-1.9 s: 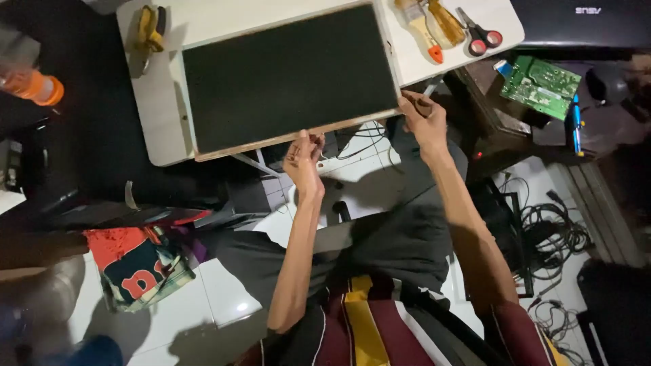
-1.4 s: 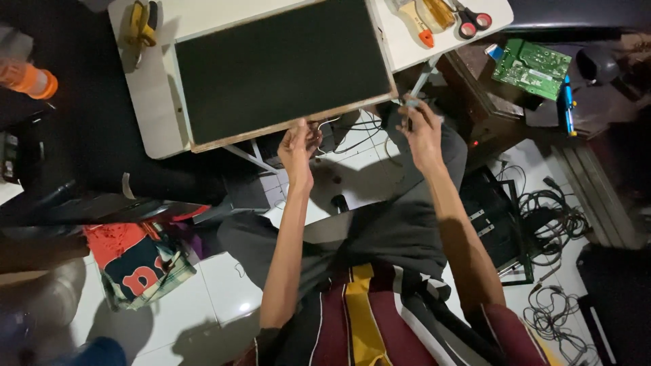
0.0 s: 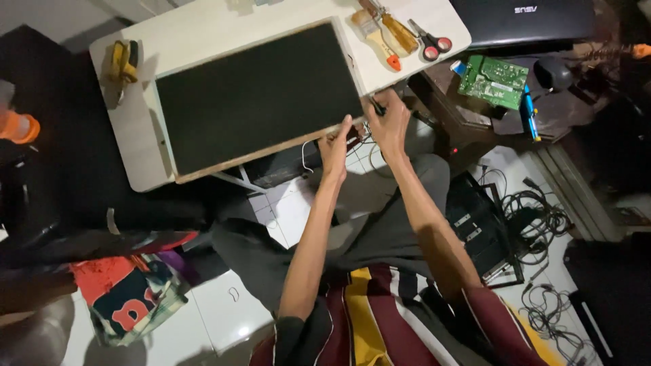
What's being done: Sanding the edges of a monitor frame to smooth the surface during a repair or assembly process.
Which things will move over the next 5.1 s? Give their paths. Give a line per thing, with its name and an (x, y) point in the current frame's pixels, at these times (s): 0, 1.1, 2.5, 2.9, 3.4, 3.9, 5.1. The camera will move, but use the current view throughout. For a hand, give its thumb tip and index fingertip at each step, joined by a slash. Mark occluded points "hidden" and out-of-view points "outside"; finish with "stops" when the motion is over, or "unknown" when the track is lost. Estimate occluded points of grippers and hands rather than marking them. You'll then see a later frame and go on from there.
left hand: (355, 117)/(344, 124) (344, 126)/(344, 132) stops
right hand: (372, 104)/(373, 101) (368, 102)/(368, 100) (365, 95)/(367, 102) (362, 103)/(369, 109) (367, 101)/(367, 100) (372, 114)/(376, 117) (375, 111)/(375, 112)

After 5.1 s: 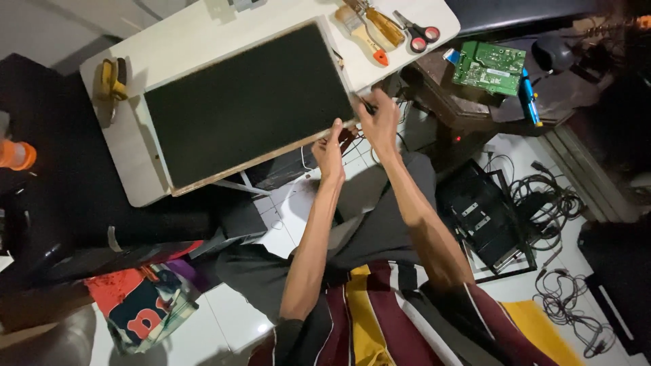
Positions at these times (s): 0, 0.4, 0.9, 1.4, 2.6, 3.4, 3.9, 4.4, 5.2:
folded gray sandpaper: (364, 104) (367, 111) (358, 91) (359, 102) (357, 93) (362, 110) (362, 106) (365, 112) (361, 105)
right hand: (364, 103)/(364, 104) (360, 110)/(362, 110) (352, 89)/(357, 91) (353, 99)/(356, 101) (346, 90)/(354, 93) (356, 109)/(359, 110) (355, 103)/(359, 104) (357, 111)/(361, 112) (357, 106)/(362, 109)

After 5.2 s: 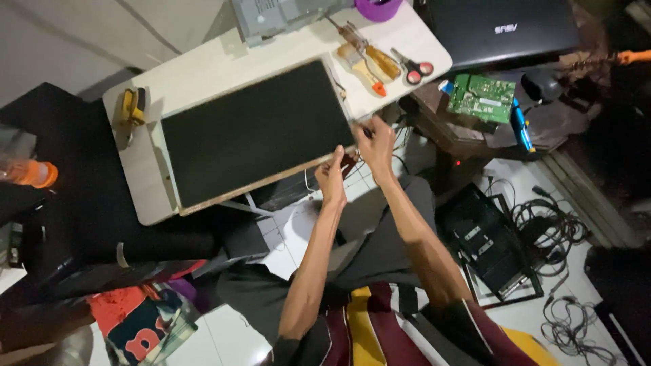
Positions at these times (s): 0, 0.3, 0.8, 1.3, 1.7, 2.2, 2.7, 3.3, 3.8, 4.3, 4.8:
folded gray sandpaper: (363, 128) (365, 131) (365, 130) (366, 136) (364, 129) (364, 132) (367, 132) (365, 136) (365, 122) (366, 137) (386, 127)
right hand: (359, 129)/(364, 132) (361, 134)/(362, 134) (358, 127)/(361, 129) (358, 137)/(362, 135) (359, 127)/(362, 132) (357, 131)/(359, 132) (360, 131)/(365, 132) (360, 134)/(363, 135) (359, 122)/(359, 126) (361, 134)/(364, 136) (384, 124)/(385, 124)

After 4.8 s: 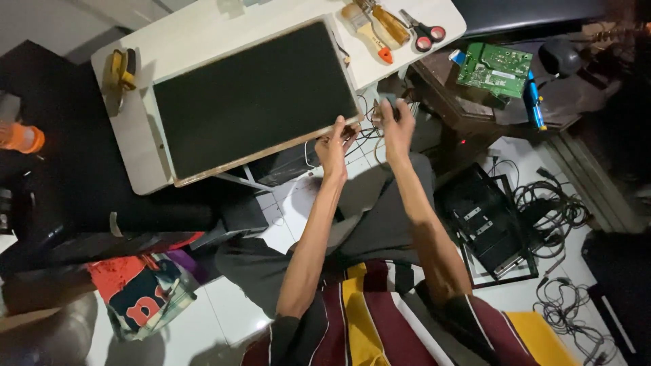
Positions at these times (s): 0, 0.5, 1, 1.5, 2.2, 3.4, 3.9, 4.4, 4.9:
folded gray sandpaper: (389, 103) (400, 140) (387, 126) (353, 126) (383, 120) (377, 98) (370, 77) (360, 108) (347, 106)
left hand: (343, 117)/(347, 125) (351, 112)/(363, 115) (337, 122)/(342, 130) (324, 126)/(326, 137) (288, 142)/(298, 145) (199, 185)/(208, 187) (213, 189)/(222, 189) (202, 185)/(215, 186) (187, 187)/(200, 186)
right hand: (386, 100)/(388, 100) (395, 136)/(393, 140) (381, 122)/(382, 121) (349, 120)/(354, 121) (380, 120)/(382, 117) (373, 96)/(378, 99) (368, 70)/(373, 74) (352, 102)/(354, 99) (345, 89)/(345, 82)

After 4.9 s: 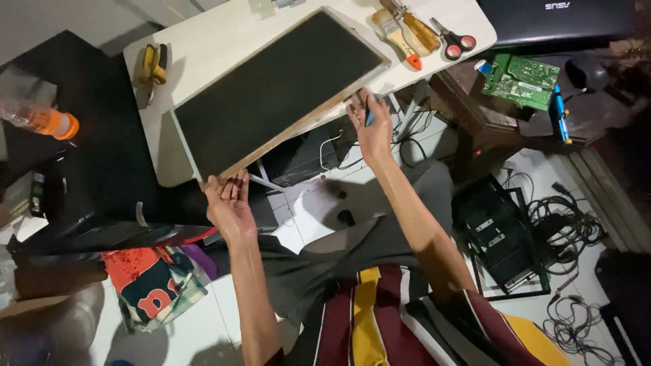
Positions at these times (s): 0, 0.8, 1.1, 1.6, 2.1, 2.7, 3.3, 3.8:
folded gray sandpaper: (369, 114) (399, 107) (397, 105) (394, 92) (386, 102) hidden hidden hidden
left hand: (208, 175)/(220, 176) (221, 181)/(233, 187) (228, 184)/(237, 185) (222, 188)/(240, 181) (221, 187)/(229, 188) (224, 186)/(222, 185) stops
right hand: (369, 97)/(370, 90) (406, 93)/(406, 94) (395, 100)/(397, 100) (392, 84)/(398, 78) (378, 98)/(382, 92) (380, 99)/(375, 91) stops

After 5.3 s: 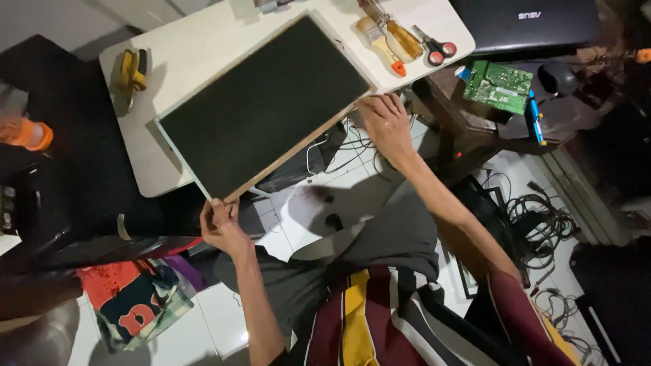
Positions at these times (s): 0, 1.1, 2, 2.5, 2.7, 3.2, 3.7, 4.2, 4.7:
right hand: (361, 109)/(357, 103) (363, 108)/(360, 105) (367, 100)/(365, 101) (362, 106)/(360, 106) (364, 103)/(363, 101) (384, 94)/(381, 85) (351, 115)/(347, 112) stops

